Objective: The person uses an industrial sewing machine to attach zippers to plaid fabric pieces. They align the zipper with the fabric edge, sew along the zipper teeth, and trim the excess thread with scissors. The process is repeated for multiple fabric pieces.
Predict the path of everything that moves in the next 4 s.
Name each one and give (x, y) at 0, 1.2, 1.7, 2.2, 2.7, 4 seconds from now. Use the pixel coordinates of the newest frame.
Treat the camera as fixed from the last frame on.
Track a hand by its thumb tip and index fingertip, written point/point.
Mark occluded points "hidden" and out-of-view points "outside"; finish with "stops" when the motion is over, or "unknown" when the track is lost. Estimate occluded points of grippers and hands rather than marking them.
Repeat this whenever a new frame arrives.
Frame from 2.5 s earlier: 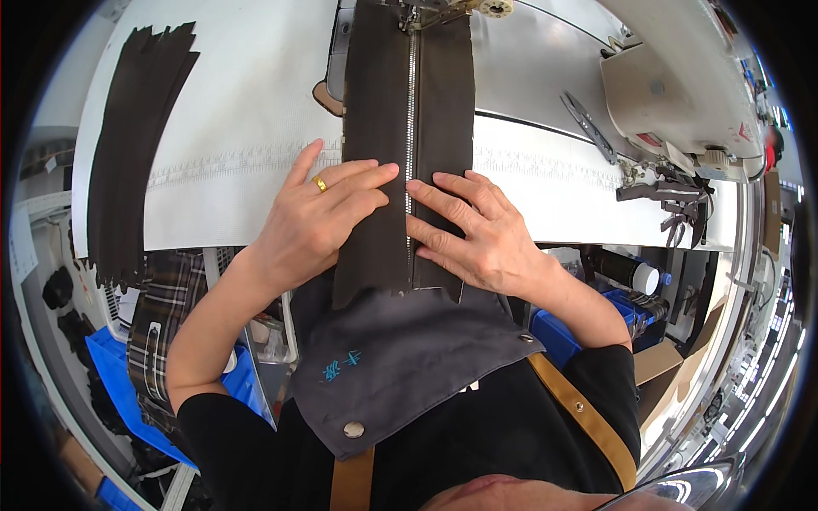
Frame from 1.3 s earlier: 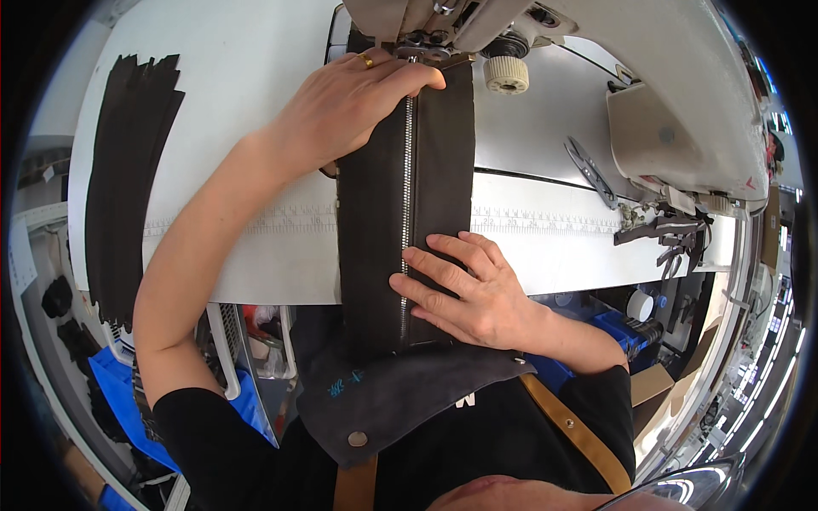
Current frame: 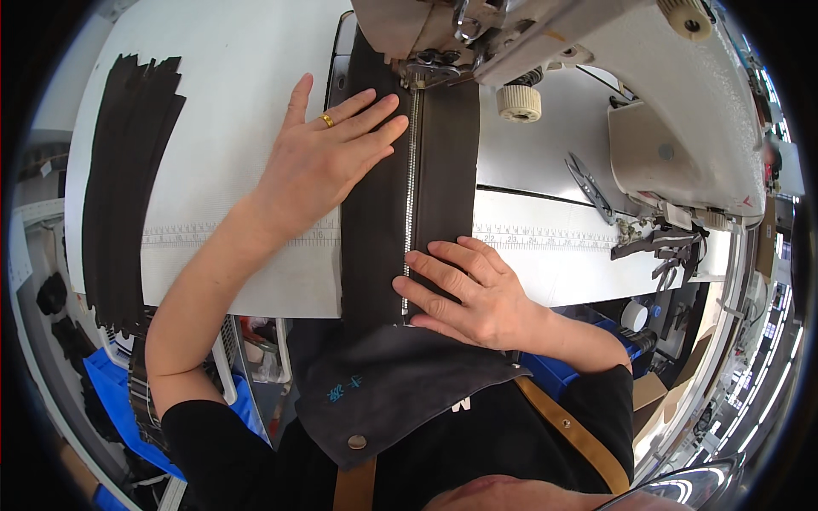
plaid fabric panel with zipper and dark lining: (410, 198) (407, 183) (407, 163) (407, 159) (398, 144) (375, 124)
left hand: (381, 154)/(395, 117) (385, 151)/(398, 112) (384, 137)/(397, 107) (383, 119)/(393, 98) (395, 90)/(395, 86) (389, 88)/(393, 88)
right hand: (419, 316)/(404, 279) (437, 191)/(408, 165) (446, 132)/(428, 107) (416, 120)/(420, 106) (409, 207)/(410, 175) (373, 170)/(373, 146)

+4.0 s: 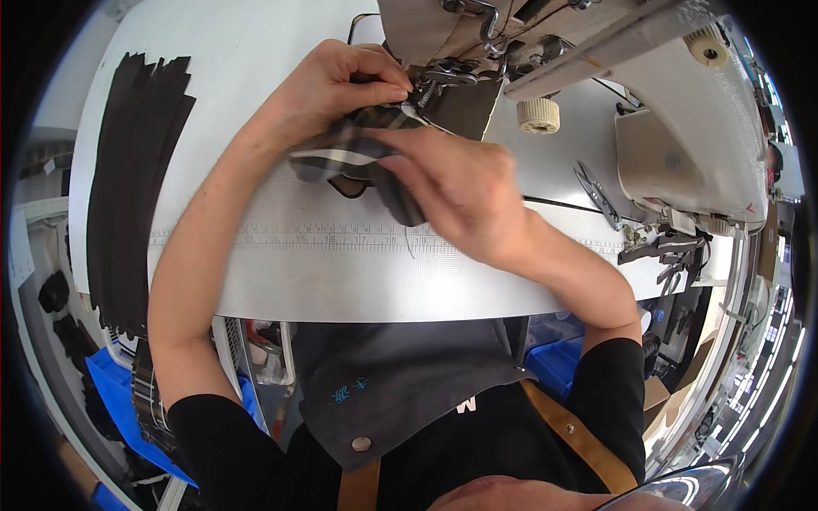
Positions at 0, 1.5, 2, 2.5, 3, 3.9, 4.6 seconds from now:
plaid fabric panel with zipper and dark lining: (390, 130) (414, 162) (415, 154) (415, 152) (416, 147) (315, 213) (308, 219)
metal thread scissors: (597, 194) (597, 194) (597, 194) (597, 194) (597, 194) (460, 227) (508, 171)
left hand: (404, 94)/(407, 94) (388, 126)/(407, 119) (386, 103)/(406, 100) (387, 98)/(404, 95) (373, 93)/(390, 83) (353, 308)/(350, 305) (336, 327)/(342, 314)
right hand: (389, 177)/(389, 152) (467, 147)/(425, 117) (483, 125)/(428, 101) (478, 123)/(428, 99) (505, 142)/(497, 102) (468, 239)/(480, 219) (498, 190)/(509, 159)

